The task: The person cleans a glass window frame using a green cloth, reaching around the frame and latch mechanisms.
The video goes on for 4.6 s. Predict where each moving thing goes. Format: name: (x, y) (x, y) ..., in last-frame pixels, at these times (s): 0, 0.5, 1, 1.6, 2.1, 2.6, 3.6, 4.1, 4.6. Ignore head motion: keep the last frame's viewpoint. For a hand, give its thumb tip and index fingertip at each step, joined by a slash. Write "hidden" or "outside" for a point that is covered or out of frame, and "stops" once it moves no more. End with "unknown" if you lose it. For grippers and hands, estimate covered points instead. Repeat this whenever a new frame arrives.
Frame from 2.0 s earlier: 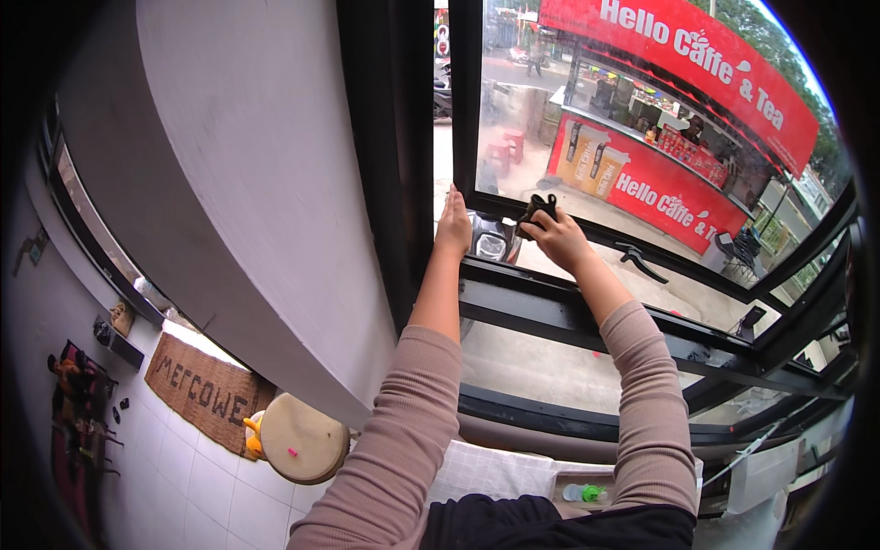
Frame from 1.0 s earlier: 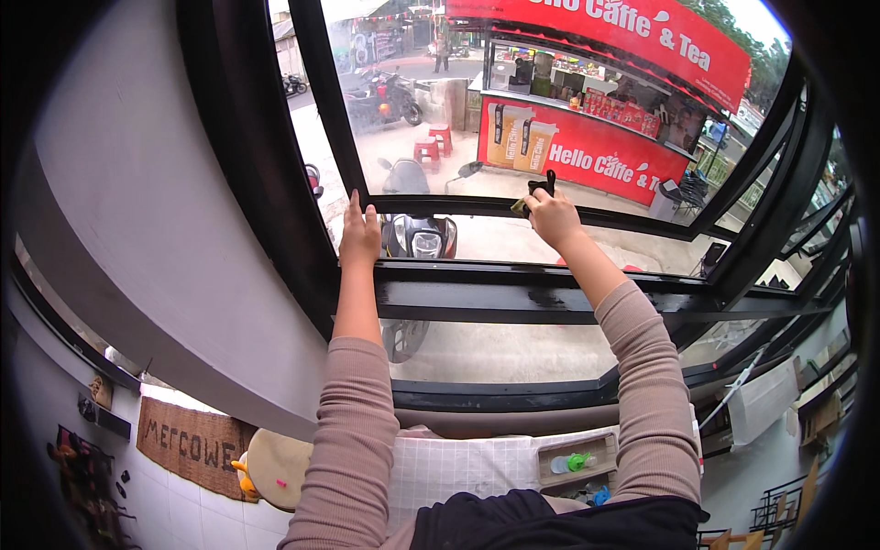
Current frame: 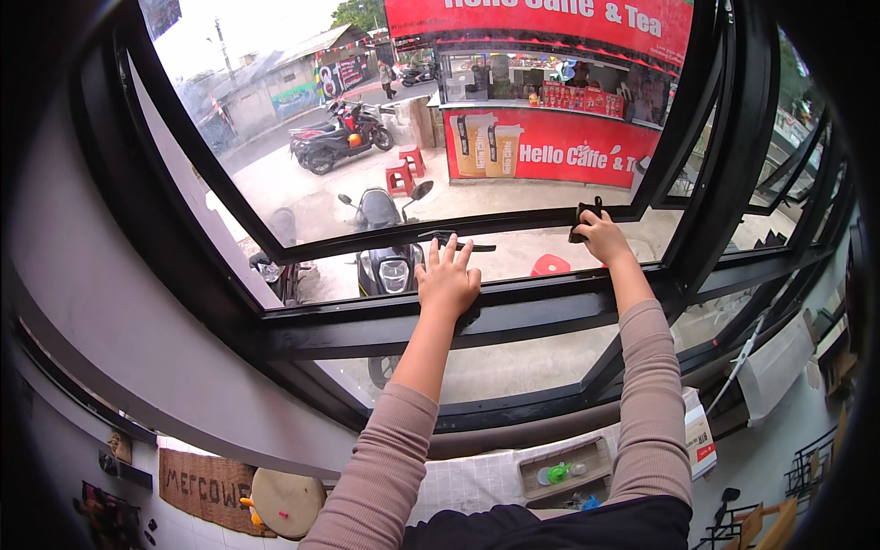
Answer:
green and black cloth: (586, 221) (516, 221) (638, 222) (692, 56) (650, 187) (672, 122) (659, 164) (504, 235) (281, 260)
left hand: (471, 271)/(466, 242) (464, 271)/(461, 245) (464, 272)/(462, 248) (469, 273)/(465, 251) (468, 274)/(464, 250) (468, 273)/(462, 249) (471, 272)/(466, 257) (350, 280)/(340, 263) (313, 285)/(290, 274)
right hand: (587, 236)/(576, 233) (518, 240)/(511, 227) (636, 229)/(640, 217) (691, 58)/(697, 51) (643, 192)/(649, 184) (668, 125)/(678, 118) (649, 170)/(662, 162) (499, 226)/(491, 223) (290, 268)/(274, 266)

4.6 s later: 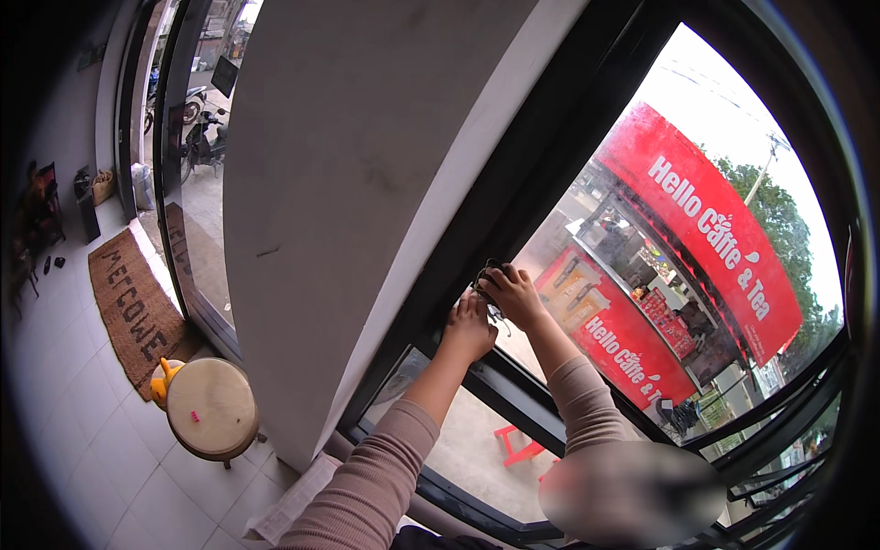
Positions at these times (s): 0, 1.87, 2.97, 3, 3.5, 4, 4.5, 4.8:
green and black cloth: (491, 283) (834, 239) (722, 4) (722, 3) hidden outside outside outside
left hand: (490, 323)/(479, 297) (476, 333)/(470, 308) (479, 329)/(471, 305) (477, 328)/(469, 304) (493, 335)/(481, 307) (497, 333)/(484, 310) (494, 333)/(480, 308) (502, 340)/(487, 312)
right hand: (490, 295)/(482, 281) (832, 242)/(835, 232) (715, 9)/outside (710, 7)/outside unknown

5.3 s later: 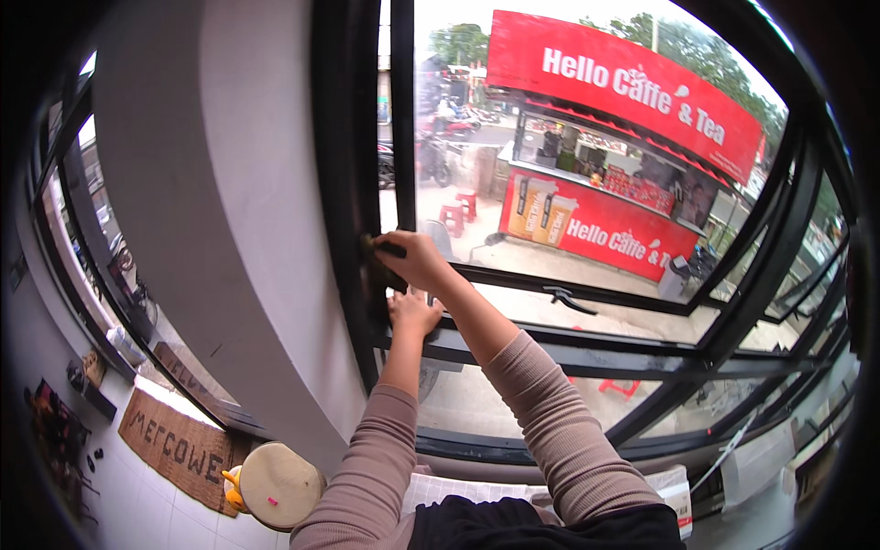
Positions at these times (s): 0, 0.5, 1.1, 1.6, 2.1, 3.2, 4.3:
green and black cloth: (381, 247) (616, 536) (578, 530) outside (644, 444) (614, 335) (610, 336)
black-framed hinged window: (591, 137) (591, 137) (591, 137) (591, 137) (586, 177) (573, 153) (574, 168)
left hand: (440, 303)/(421, 285) (425, 350)/(425, 340) (417, 478)/(416, 463) (488, 381)/(491, 353) (533, 307)/(532, 277) (516, 235)/(529, 216) (545, 241)/(560, 209)
right hand: (380, 257)/(377, 240) (630, 529)/(631, 523) (595, 528)/(596, 507) outside/(582, 549) (658, 444)/(662, 431) (606, 344)/(612, 332) (606, 342)/(611, 331)

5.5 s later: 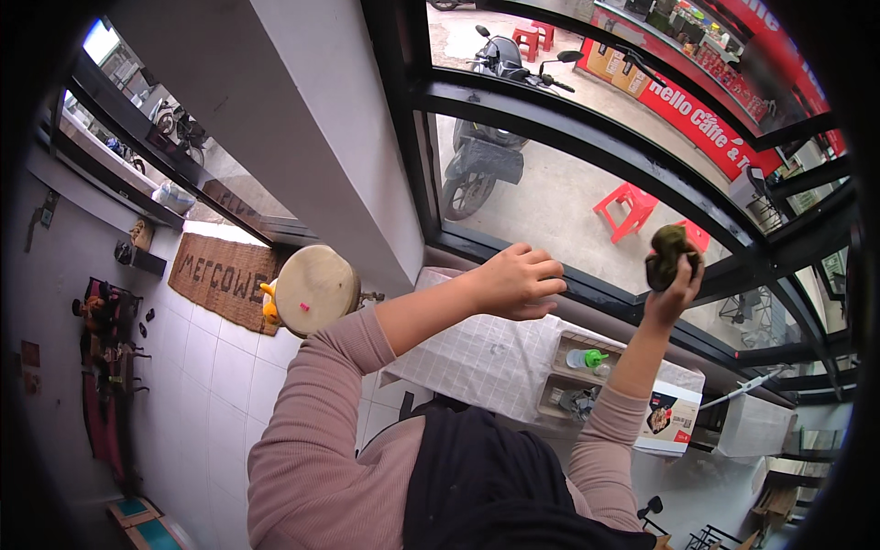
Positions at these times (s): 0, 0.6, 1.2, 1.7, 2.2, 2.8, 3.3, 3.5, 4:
green and black cloth: (668, 257) (621, 427) outside outside outside outside outside (660, 549) (699, 542)
left hand: (553, 301)/(552, 296) (524, 425)/(534, 425) (471, 461)/(484, 461) (486, 516)/(498, 517) (519, 538)/(529, 535) outside outside (668, 546)/(665, 549) (706, 539)/(703, 542)
right hand: (685, 256)/(686, 242) (630, 436)/(642, 426) outside outside outside outside outside outside outside

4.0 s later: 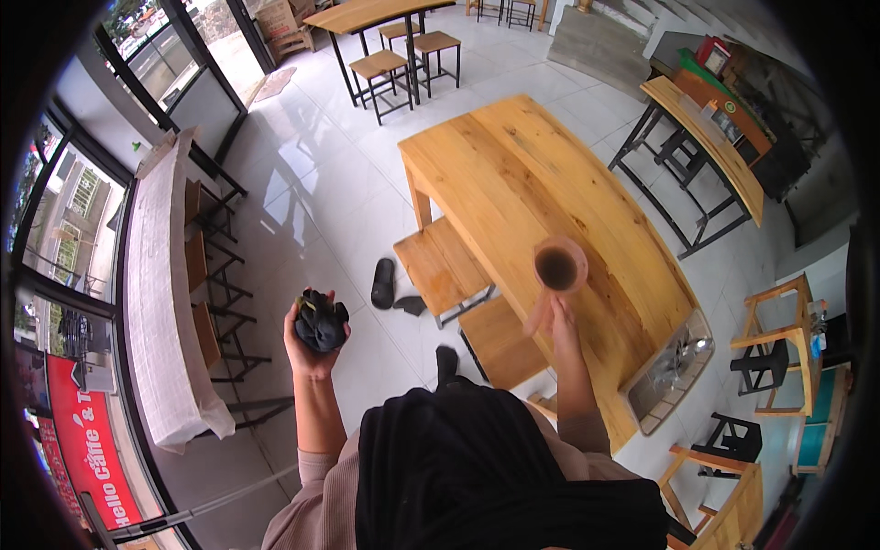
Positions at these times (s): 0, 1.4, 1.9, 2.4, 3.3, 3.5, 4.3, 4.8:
green and black cloth: (320, 322) (250, 278) (233, 217) (336, 179) (391, 108) (394, 128) (346, 394) (479, 495)
pink plastic water dipper: (560, 267) (560, 267) (560, 267) (560, 267) (478, 232) (420, 237) (319, 444) outside
left hand: (293, 305)/(309, 289) (228, 268)/(236, 257) (221, 200)/(235, 198) (340, 156)/(356, 165) (406, 97)/(412, 110) (416, 120)/(416, 135) (370, 410)/(364, 420) (507, 495)/(497, 502)
right hand: (556, 298)/(556, 294) (563, 249)/(553, 258) (375, 195)/(393, 188) (529, 258)/(556, 269) (426, 240)/(417, 253) (363, 243)/(353, 253) (277, 411)/(277, 416) outside

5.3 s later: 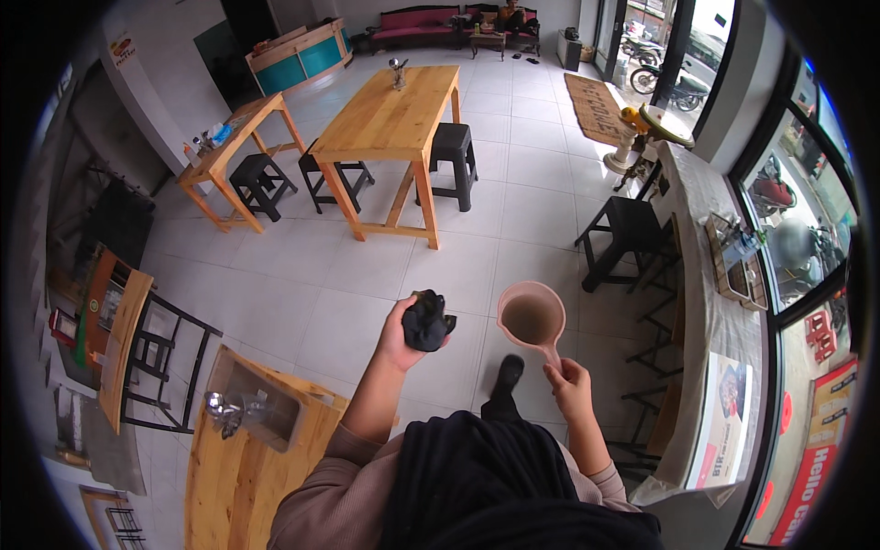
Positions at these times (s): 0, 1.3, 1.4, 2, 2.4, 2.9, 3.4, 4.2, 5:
green and black cloth: (426, 320) (394, 142) (394, 141) (395, 125) stops
pink plastic water dipper: (531, 316) (416, 123) (414, 122) stops
long-handled white squeegee: outside outside outside outside outside outside outside (704, 548) (749, 532)
left hand: (410, 296)/(430, 297) (393, 136)/(385, 142) (393, 136)/(386, 142) (394, 116)/(393, 116) (468, 147)/(478, 145) (582, 266)/(594, 269) (692, 385)/(696, 389) outside/(718, 538) outside/(742, 536)
right hand: (547, 365)/(548, 371) (432, 142)/(434, 147) (431, 141)/(433, 145) (446, 135)/(453, 140) (495, 203)/(502, 211) (557, 376)/(561, 378) (599, 485)/(602, 486) outside outside

